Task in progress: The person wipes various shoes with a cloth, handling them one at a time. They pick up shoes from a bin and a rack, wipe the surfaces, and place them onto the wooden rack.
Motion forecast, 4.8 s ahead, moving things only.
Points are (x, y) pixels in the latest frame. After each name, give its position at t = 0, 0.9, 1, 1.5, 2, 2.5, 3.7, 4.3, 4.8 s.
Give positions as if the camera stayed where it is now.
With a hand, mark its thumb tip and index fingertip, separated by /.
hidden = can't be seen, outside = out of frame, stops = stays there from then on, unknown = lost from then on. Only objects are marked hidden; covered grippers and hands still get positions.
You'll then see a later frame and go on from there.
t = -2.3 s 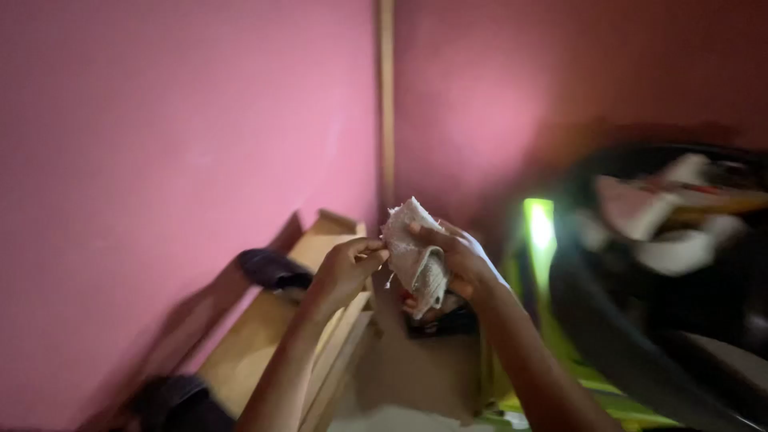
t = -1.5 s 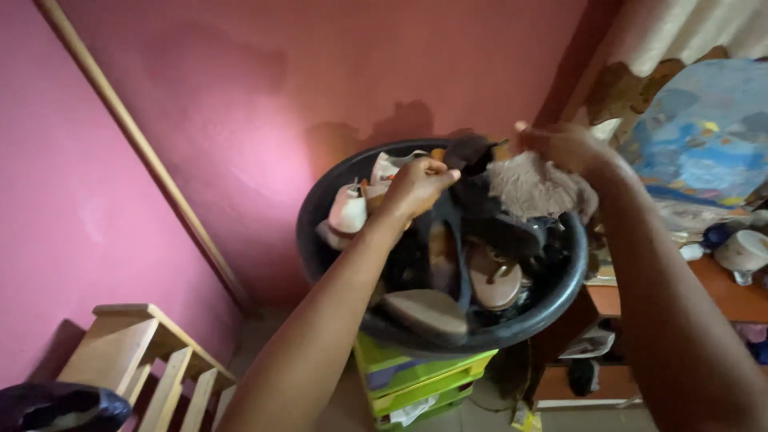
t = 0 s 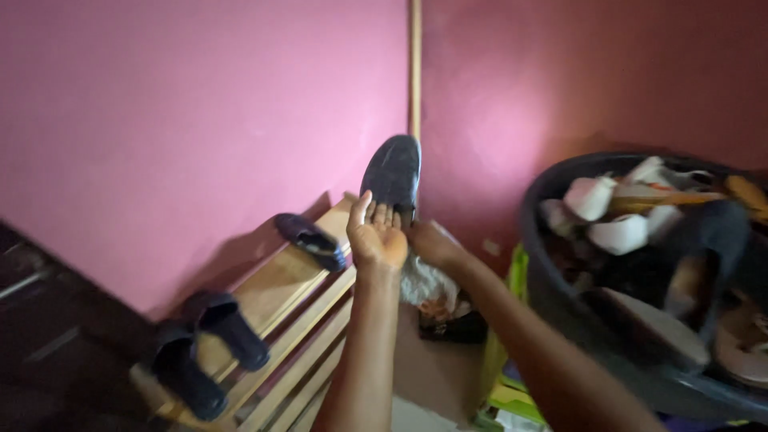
white wiping cloth: (426, 283) (279, 303) (275, 308) (307, 297) (353, 289) (293, 324) (301, 323) (387, 295) (304, 319)
black leather loafer: (391, 186) (274, 354) (276, 363) (288, 363) (277, 345) (281, 350) (305, 370) (307, 343) (300, 325)
left hand: (364, 196)/(374, 194) (336, 322)/(330, 325) (345, 328)/(341, 314) (340, 345)/(334, 344) (285, 315)/(301, 299) (252, 323)/(300, 308) (356, 351)/(352, 353) (327, 318)/(340, 319) (256, 320)/(307, 299)
right hand: (403, 230)/(405, 245) (300, 325)/(282, 310) (277, 331)/(270, 315) (314, 321)/(310, 315) (355, 278)/(361, 270) (306, 356)/(290, 347) (315, 329)/(304, 319) (390, 283)/(385, 284) (320, 348)/(306, 339)

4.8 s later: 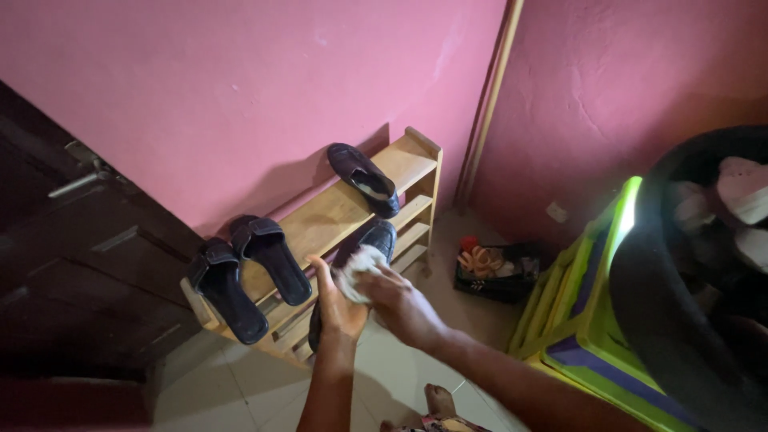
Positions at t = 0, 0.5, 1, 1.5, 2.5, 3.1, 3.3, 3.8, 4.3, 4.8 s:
white wiping cloth: (360, 271) (385, 210) (388, 205) (393, 289) (380, 248) (437, 262) (398, 258) (398, 232) (438, 234) (403, 250)
black leather loafer: (354, 276) (375, 265) (376, 267) (364, 261) (350, 283) (394, 294) (398, 304) (391, 314) (392, 293) (381, 303)
left hand: (308, 261)/(365, 250) (353, 249)/(372, 241) (370, 257)/(375, 246) (353, 257)/(359, 241) (406, 284)/(409, 261) (399, 269)/(388, 266) (395, 279)/(397, 257) (398, 290)/(394, 288) (390, 291)/(393, 284) (396, 283)/(400, 270)
right hand: (373, 306)/(359, 293) (388, 220)/(388, 209) (391, 210)/(393, 203) (398, 310)/(393, 291) (396, 271)/(384, 257) (439, 264)/(438, 254) (409, 281)/(400, 268) (409, 244)/(392, 230) (427, 216)/(436, 218) (407, 261)/(393, 243)

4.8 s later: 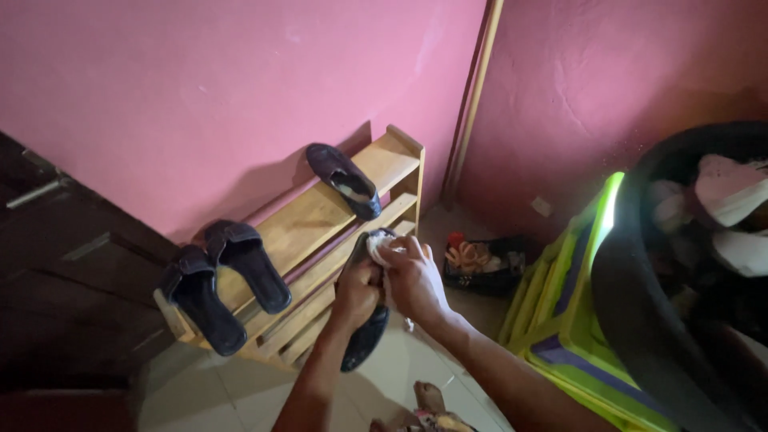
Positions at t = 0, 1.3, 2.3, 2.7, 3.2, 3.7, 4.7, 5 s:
white wiping cloth: (385, 252) (400, 252) (420, 260) (417, 224) (410, 255) (399, 274) (414, 285) (408, 301)
black leather loafer: (365, 306) (384, 328) (406, 276) (394, 250) (389, 244) (373, 231) (376, 240) (373, 238)
left hand: (380, 285)/(384, 272) (393, 269)/(397, 266) (424, 314)/(418, 279) (415, 311)/(415, 269) (412, 315)/(412, 272) (400, 301)/(404, 263) (401, 295)/(405, 267) (403, 284)/(403, 274)
right hand: (390, 264)/(375, 245) (406, 256)/(399, 244) (419, 257)/(407, 242) (421, 209)/(414, 210) (415, 272)/(405, 249) (411, 303)/(394, 285) (402, 268)/(416, 252) (394, 283)/(404, 259)

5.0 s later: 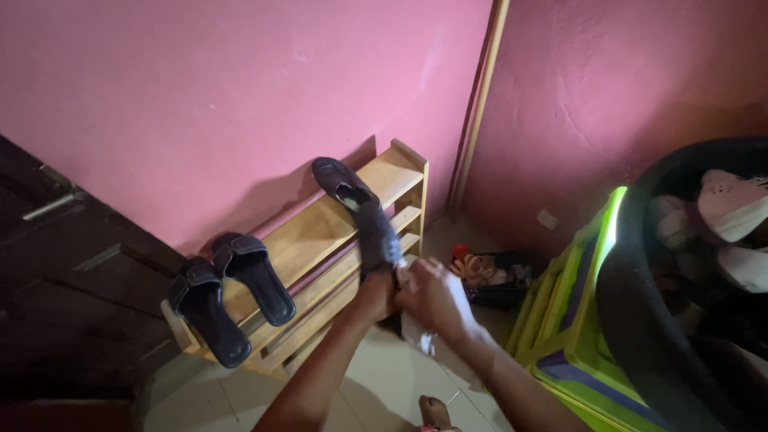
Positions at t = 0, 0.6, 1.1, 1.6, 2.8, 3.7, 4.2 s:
white wiping cloth: (414, 314) (399, 227) (420, 227) (392, 323) (366, 233) (392, 202) (382, 233)
black leather loafer: (379, 250) (395, 295) (387, 287) (342, 251) (363, 277) (378, 279) (341, 289)
left hand: (409, 296)/(409, 285) (394, 283)/(399, 265) (378, 291)/(393, 287) (342, 260)/(350, 247) (356, 247)/(361, 224) (368, 273)/(382, 263) (379, 285)/(375, 294)
right hand: (400, 296)/(410, 272) (396, 228)/(394, 220) (415, 204)/(417, 198) (402, 325)/(390, 300) (372, 238)/(369, 216) (393, 184)/(397, 177) (384, 257)/(355, 251)

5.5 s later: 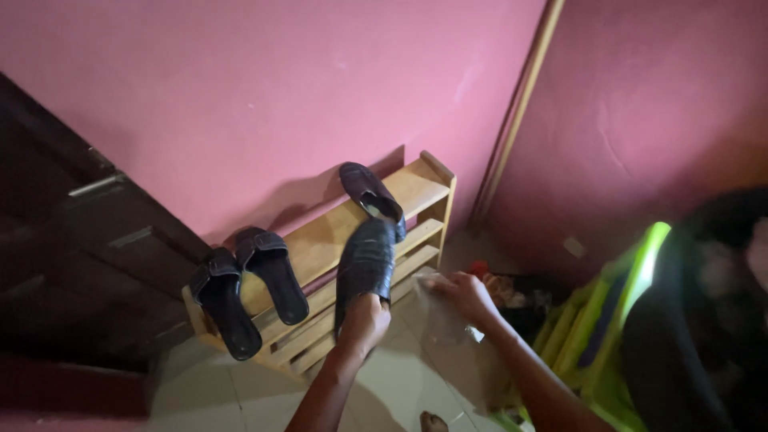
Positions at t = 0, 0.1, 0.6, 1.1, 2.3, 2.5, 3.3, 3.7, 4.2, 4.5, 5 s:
white wiping cloth: (442, 310) (431, 312) (420, 261) (404, 268) (392, 248) (412, 258) (462, 295) (591, 285) outside outside outside
black leather loafer: (365, 274) (356, 277) (329, 246) (313, 241) (316, 220) stops
black leather loafer: (372, 198) (372, 198) (363, 199) (350, 200) stops
left hand: (385, 301)/(379, 305) (381, 291)/(375, 285) (353, 240)/(351, 246) (333, 234)/(323, 237) (356, 230)/(357, 235) (371, 246)/(370, 245) (457, 281)/(460, 258) (576, 262)/(569, 238) outside outside outside
right hand: (434, 284)/(444, 291) (415, 278)/(423, 284) (389, 220)/(406, 230) (386, 233)/(390, 237) (397, 224)/(392, 232) (418, 237)/(417, 242) (471, 240)/(448, 241) (611, 253)/(613, 228) outside outside outside

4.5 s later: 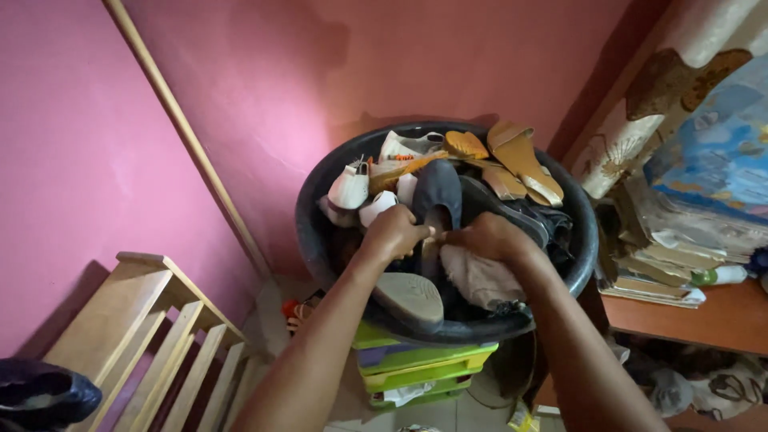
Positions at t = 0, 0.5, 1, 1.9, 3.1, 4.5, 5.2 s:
white wiping cloth: (482, 276) (487, 271) (423, 220) (179, 379) (90, 332) (89, 369) (86, 369)
blue-grey flat shoe: (437, 216) (437, 208) (360, 150) (91, 331) outside outside outside
left hand: (434, 232)/(411, 243) (429, 227)/(414, 226) (352, 172)/(348, 172) (24, 351)/(102, 324) (8, 416)/(78, 379) outside/(67, 427) (95, 431)/(80, 418)
right hand: (444, 238)/(471, 243) (460, 225)/(473, 230) (391, 158)/(412, 163) (132, 355)/(144, 349) (81, 359)/(97, 342) (118, 369)/(74, 370) (114, 369)/(66, 374)

